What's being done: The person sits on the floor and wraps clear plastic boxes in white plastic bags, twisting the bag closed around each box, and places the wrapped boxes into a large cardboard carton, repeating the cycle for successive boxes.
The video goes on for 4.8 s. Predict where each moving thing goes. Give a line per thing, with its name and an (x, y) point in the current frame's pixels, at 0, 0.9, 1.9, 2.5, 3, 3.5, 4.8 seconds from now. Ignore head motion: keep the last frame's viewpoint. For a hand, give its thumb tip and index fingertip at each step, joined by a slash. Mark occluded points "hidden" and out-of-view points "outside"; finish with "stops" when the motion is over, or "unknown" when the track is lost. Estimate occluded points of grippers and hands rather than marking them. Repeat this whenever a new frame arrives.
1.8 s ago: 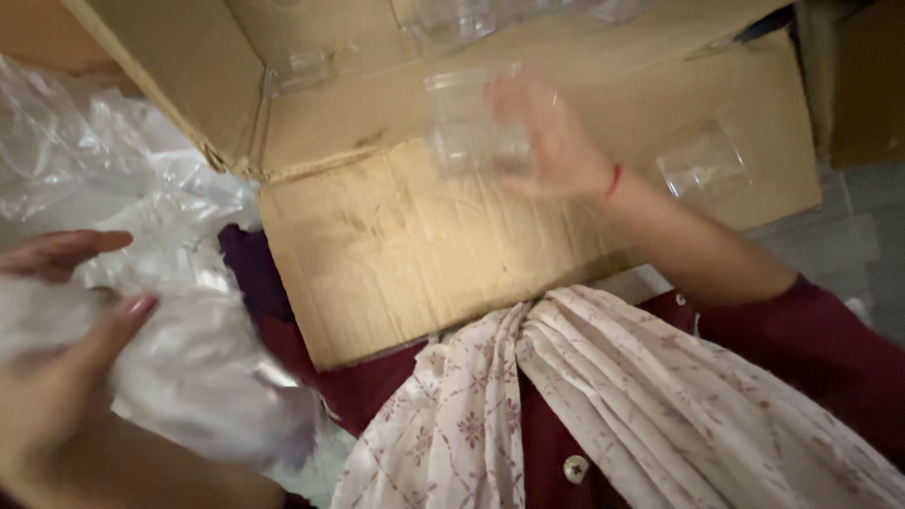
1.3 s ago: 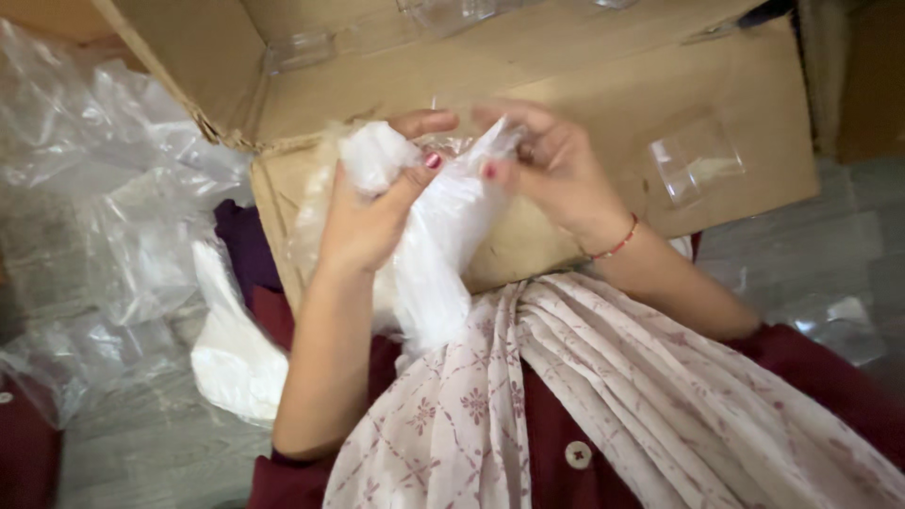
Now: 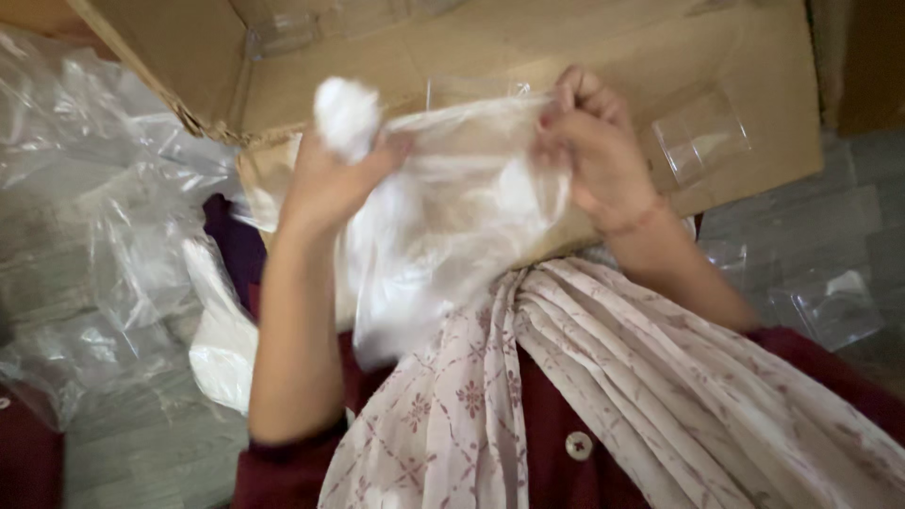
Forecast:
bundle of white plastic bags: (375, 212) (411, 254) hidden (386, 242) (385, 246) (382, 243) (437, 246)
clear plastic box: (474, 116) (482, 196) hidden hidden hidden hidden hidden
clear plastic box: (700, 137) (700, 137) (577, 126) (367, 118) (367, 143) (357, 146) (477, 159)
clear plastic lid: hidden hidden hidden hidden (389, 59) (585, 118) (503, 136)
thin plastic bag: (467, 191) (483, 209) hidden hidden hidden hidden hidden
left hand: (395, 146)/(380, 125) (415, 163)/(414, 149) unknown
right hand: (559, 106)/(568, 104) (535, 141)/(515, 132) (550, 172)/(591, 84) (417, 90)/(396, 70) (419, 105)/(413, 64) (618, 86)/(622, 36) (517, 163)/(476, 88)

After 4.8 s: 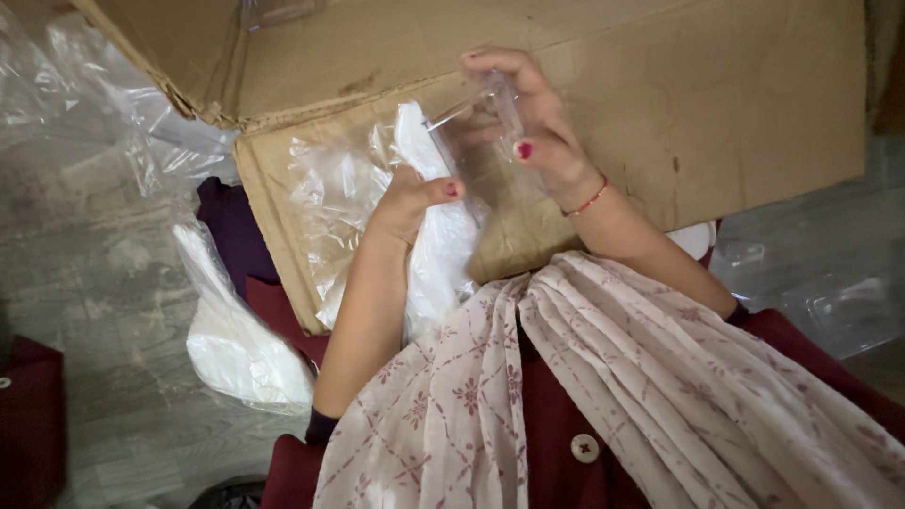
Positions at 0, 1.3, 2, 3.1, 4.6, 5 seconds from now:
bundle of white plastic bags: (436, 226) (382, 218) (429, 214) (421, 171) (425, 208) (446, 216)
clear plastic box: (478, 141) (495, 83) (509, 77) (506, 88) hidden hidden
clear plastic box: hidden hidden hidden hidden (507, 57) (491, 117)
thin plastic bag: hidden hidden (481, 170) (504, 96) hidden hidden
left hand: (449, 187)/(445, 151) (368, 145)/(359, 118) (421, 138)/(402, 124) (445, 38)/(408, 18) (473, 154)/(442, 96) (461, 177)/(454, 117)
right hand: (518, 149)/(479, 69) (461, 139)/(439, 40) (522, 126)/(519, 117) (581, 42)/(595, 43) (512, 118)/outside (514, 131)/(529, 23)

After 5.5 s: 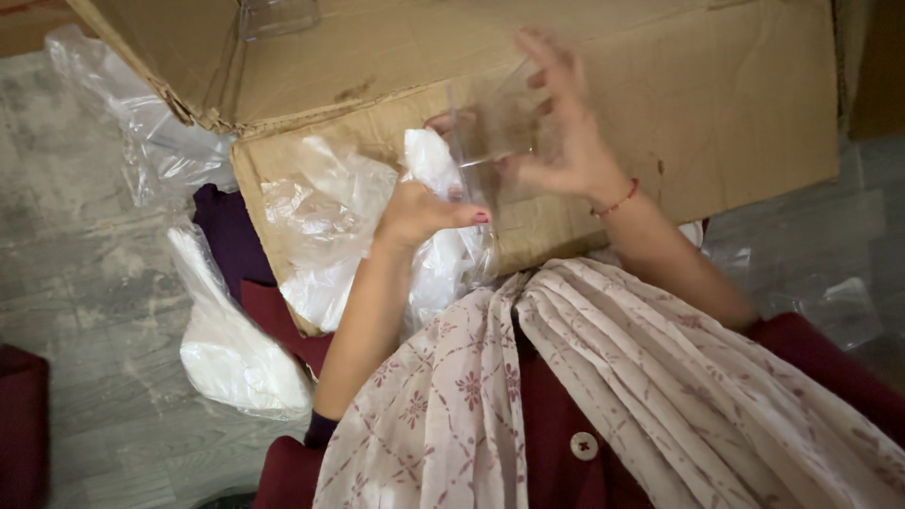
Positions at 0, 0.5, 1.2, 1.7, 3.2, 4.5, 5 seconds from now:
bundle of white plastic bags: (445, 233) (436, 232) (441, 230) (441, 234) (450, 236) (379, 275) (367, 302)
clear plastic box: (495, 139) (501, 136) (504, 137) (489, 149) (492, 161) (511, 105) (511, 105)
thin plastic bag: hidden hidden hidden hidden hidden (460, 216) (477, 247)
left hand: (471, 220)/(446, 136) (427, 196)/(435, 158) (437, 189)/(441, 159) (462, 189)/(458, 157) (474, 203)/(462, 153) (400, 211)/(416, 136) (389, 232)/(392, 224)
right hand: (516, 157)/(531, 36) (615, 106)/(525, 40) (615, 113)/(525, 38) (536, 154)/(502, 63) (518, 162)/(483, 91) (515, 194)/(503, 182) (601, 213)/(601, 212)

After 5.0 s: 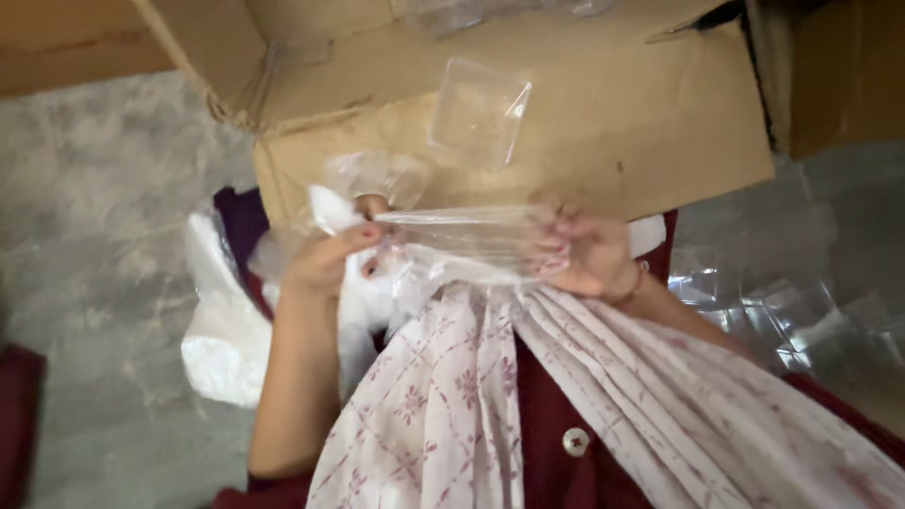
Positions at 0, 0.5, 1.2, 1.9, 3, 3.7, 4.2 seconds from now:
bundle of white plastic bags: (361, 290) (414, 215) (364, 232) (136, 299) (396, 205) (425, 215) (434, 227)
clear plastic box: (481, 113) (489, 155) (413, 294) hidden hidden hidden hidden
clear plastic box: hidden hidden hidden outside (445, 113) stops
thin plastic bag: (460, 243) (489, 163) (417, 285) hidden hidden hidden hidden
left hand: (382, 226)/(386, 222) (441, 112)/(438, 105) (367, 187)/(378, 183) (84, 227)/(78, 233) (384, 181)/(354, 109) (432, 163)/(407, 129) (419, 138)/(426, 138)
right hand: (568, 215)/(568, 214) (545, 113)/(530, 103) (499, 170)/(483, 167) (505, 6)/outside (423, 262)/(409, 254) (484, 143)/(483, 113) (523, 100)/(513, 134)

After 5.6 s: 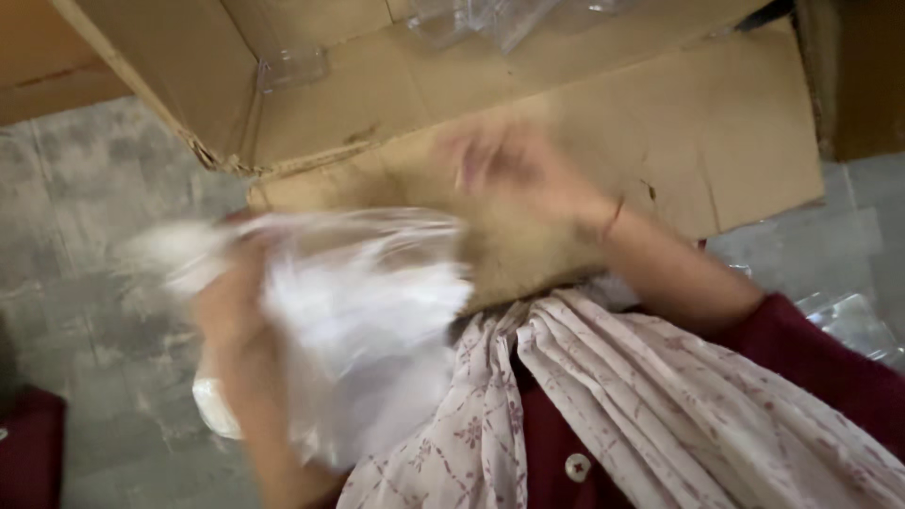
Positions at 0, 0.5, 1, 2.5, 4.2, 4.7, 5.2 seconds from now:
bundle of white plastic bags: (276, 290) (72, 334) hidden (435, 259) (173, 299) (166, 321) (197, 292)
clear plastic box: (385, 361) (160, 293) (136, 254) (136, 254) hidden hidden hidden
clear plastic box: hidden hidden (486, 144) (479, 153) (291, 218) hidden hidden
thin plastic bag: (375, 325) (134, 290) (128, 265) (128, 265) hidden hidden hidden
thin plastic bag: hidden hidden hidden (513, 233) (264, 220) hidden hidden
left hand: (274, 251)/(286, 240) (30, 318)/outside unknown

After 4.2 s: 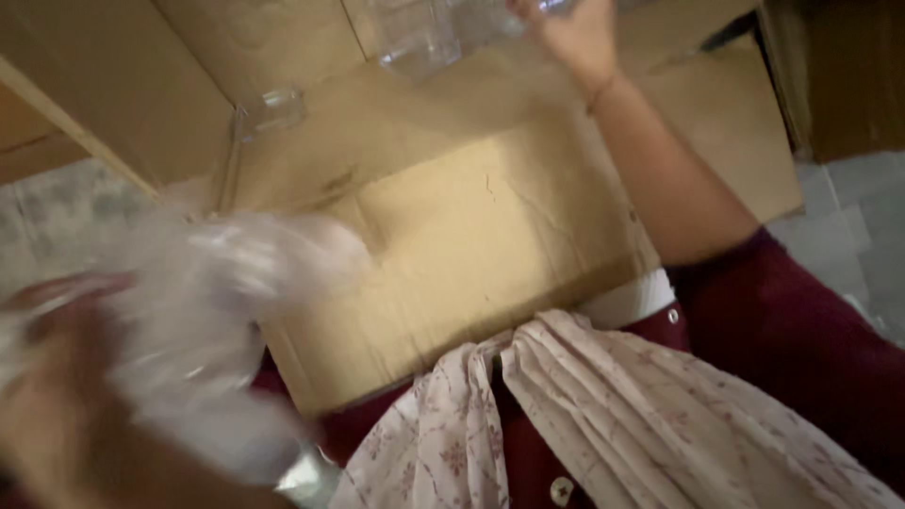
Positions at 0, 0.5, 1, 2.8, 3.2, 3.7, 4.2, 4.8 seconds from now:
bundle of white plastic bags: (163, 353) (160, 370) (179, 357) (397, 320) (289, 279) (56, 422) (139, 390) (273, 366)
clear plastic box: (276, 262) hidden hidden (39, 319) (39, 319) hidden hidden hidden
clear plastic box: hidden hidden (441, 119) (459, 246) (398, 387) (81, 329) (66, 302) (66, 302)
clear plastic box: hidden (422, 52) (422, 52) (422, 52) (422, 52) (422, 52) (425, 52) (412, 72)
thin plastic bag: (247, 269) hidden hidden (37, 320) (37, 320) hidden hidden hidden
thin plastic bag: hidden hidden hidden (455, 255) (402, 349) (73, 337) (59, 302) (59, 302)
left hand: (97, 299)/(97, 302) (90, 262)/(50, 271) (172, 290)/(137, 251) (382, 243)/(372, 204) (307, 238)/(313, 241) outside (93, 322)/(53, 314) (295, 315)/(269, 262)

